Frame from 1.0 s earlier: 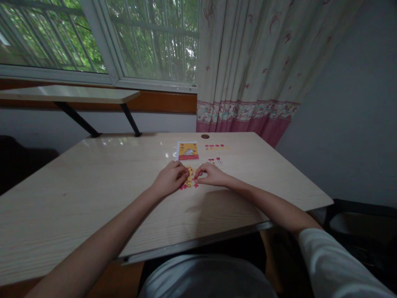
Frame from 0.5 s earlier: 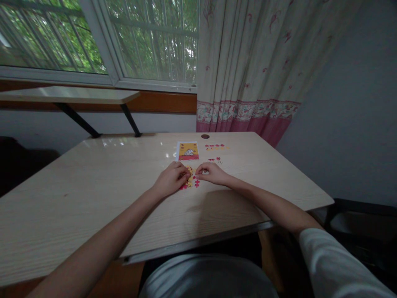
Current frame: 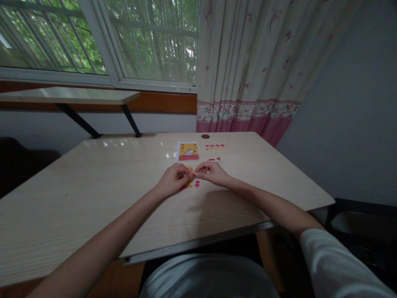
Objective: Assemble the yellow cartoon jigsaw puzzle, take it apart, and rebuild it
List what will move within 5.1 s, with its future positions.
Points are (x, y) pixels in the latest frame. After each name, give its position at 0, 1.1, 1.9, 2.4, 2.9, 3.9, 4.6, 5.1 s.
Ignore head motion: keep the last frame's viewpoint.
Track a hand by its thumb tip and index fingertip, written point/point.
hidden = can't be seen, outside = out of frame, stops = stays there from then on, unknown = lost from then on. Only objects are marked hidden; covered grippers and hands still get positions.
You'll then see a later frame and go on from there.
red and yellow puzzle piece: (193, 174) (201, 162) (219, 147) (227, 146) stops
white patterned puzzle piece: hidden hidden (184, 173) (183, 171) (185, 170) (192, 173) (218, 153) (227, 161)
left hand: (191, 175)/(191, 177) (184, 167)/(184, 168) (186, 175)/(186, 173) (186, 175)/(186, 174) (186, 169)/(185, 170) (192, 173)/(192, 173) (180, 167)/(180, 168) (179, 167)/(180, 168)
right hand: (195, 175)/(195, 172) (205, 163)/(205, 164) (222, 146)/(222, 147) (229, 145)/(229, 145) (223, 144)/(221, 144) (199, 173)/(197, 173) (222, 153)/(221, 154) (231, 162)/(230, 163)

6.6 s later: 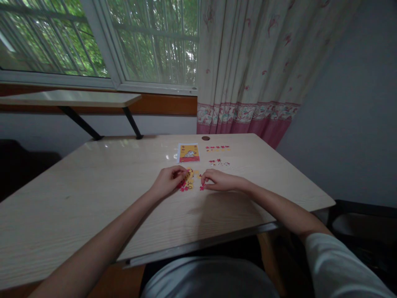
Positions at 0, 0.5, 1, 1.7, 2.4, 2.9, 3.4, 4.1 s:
pink puzzle piece: (202, 187) (198, 183) (197, 180) (198, 176) (214, 154) (226, 160) stops
left hand: (187, 175)/(187, 175) (194, 184)/(195, 187) (195, 182)/(195, 184) (193, 179)/(193, 181) (188, 171)/(186, 172) (187, 170)/(185, 172) (188, 171)/(186, 173) (191, 180)/(192, 181)
right hand: (206, 187)/(204, 186) (199, 183)/(200, 181) (200, 178)/(200, 177) (203, 176)/(201, 175) (219, 154)/(219, 155) (228, 160)/(229, 161) (230, 159)/(229, 158) (201, 181)/(202, 177)

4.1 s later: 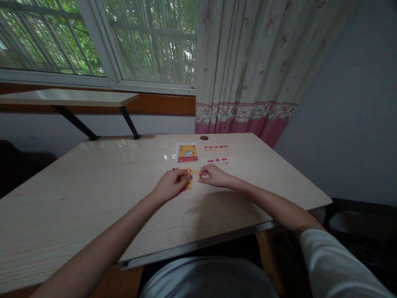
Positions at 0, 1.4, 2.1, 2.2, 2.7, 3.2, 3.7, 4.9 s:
yellow puzzle piece with red spot: (199, 176) (193, 174) (201, 163) (202, 163) (232, 144) (233, 148) stops
left hand: (189, 179)/(191, 180) (189, 175)/(188, 177) (187, 175)/(186, 177) (186, 175)/(185, 177) (184, 174)/(184, 176) (184, 174)/(184, 176) (185, 175)/(185, 177) (187, 187)/(185, 186)
right hand: (199, 181)/(200, 177) (197, 175)/(198, 174) (206, 165)/(205, 164) (206, 165)/(205, 165) (234, 143)/(233, 143) (234, 149)/(234, 149) (234, 149)/(235, 149) (193, 189)/(190, 185)

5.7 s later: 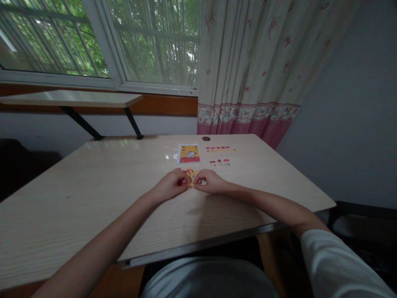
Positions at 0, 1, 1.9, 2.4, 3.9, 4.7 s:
yellow puzzle piece: (192, 185) (192, 176) (211, 154) (229, 148) (239, 150) (238, 149)
left hand: (189, 185)/(189, 186) (190, 182)/(189, 185) (172, 173)/(171, 174) (175, 177)/(173, 179) (172, 191)/(172, 188) (174, 188)/(173, 187)
right hand: (195, 187)/(195, 186) (195, 180)/(194, 180) (214, 155)/(213, 155) (231, 145)/(230, 145) (240, 150)/(239, 149) (211, 162)/(210, 162)

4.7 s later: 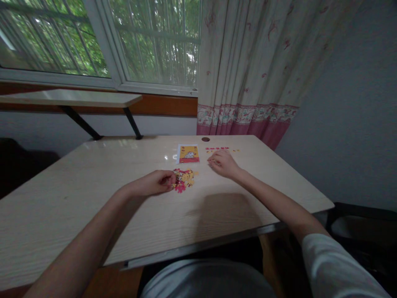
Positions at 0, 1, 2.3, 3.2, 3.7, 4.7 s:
white and yellow puzzle piece: (174, 184) (192, 180) (218, 155) (234, 164) stops
pink puzzle piece: (177, 188) (177, 188) (177, 188) (173, 186) (182, 175) (191, 177)
left hand: (173, 189)/(172, 188) (190, 184)/(188, 179) (175, 190)/(175, 188) (171, 189)/(169, 188) (183, 175)/(180, 175) (191, 179)/(186, 175)
right hand: (210, 162)/(209, 162) (194, 183)/(194, 182) (221, 154)/(220, 155) (237, 164)/(237, 165) (238, 165)/(237, 165) (195, 179)/(195, 178)

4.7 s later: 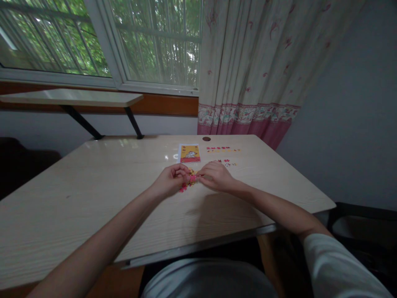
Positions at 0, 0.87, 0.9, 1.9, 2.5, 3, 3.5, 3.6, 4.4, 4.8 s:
pink puzzle piece: (193, 177) (217, 154) (217, 154) (234, 160) stops
yellow puzzle piece: hidden hidden hidden (173, 176) (173, 177) (174, 178) (193, 176) (194, 177) (203, 168) (214, 159)
left hand: (193, 179)/(188, 174) (175, 176)/(173, 178) (174, 176)/(173, 178) (172, 177)/(173, 176) (174, 178)/(174, 177) (174, 179)/(170, 180) (192, 176)/(187, 176) (193, 179)/(190, 179) (187, 174)/(185, 174) (175, 168)/(174, 170)
right hand: (197, 179)/(197, 178) (222, 156)/(220, 156) (222, 156)/(220, 156) (237, 160)/(237, 162) (235, 157)/(234, 159) (216, 171)/(214, 172) (201, 177)/(199, 174) (200, 179)/(198, 178) (210, 168)/(209, 168) (218, 161)/(217, 161)

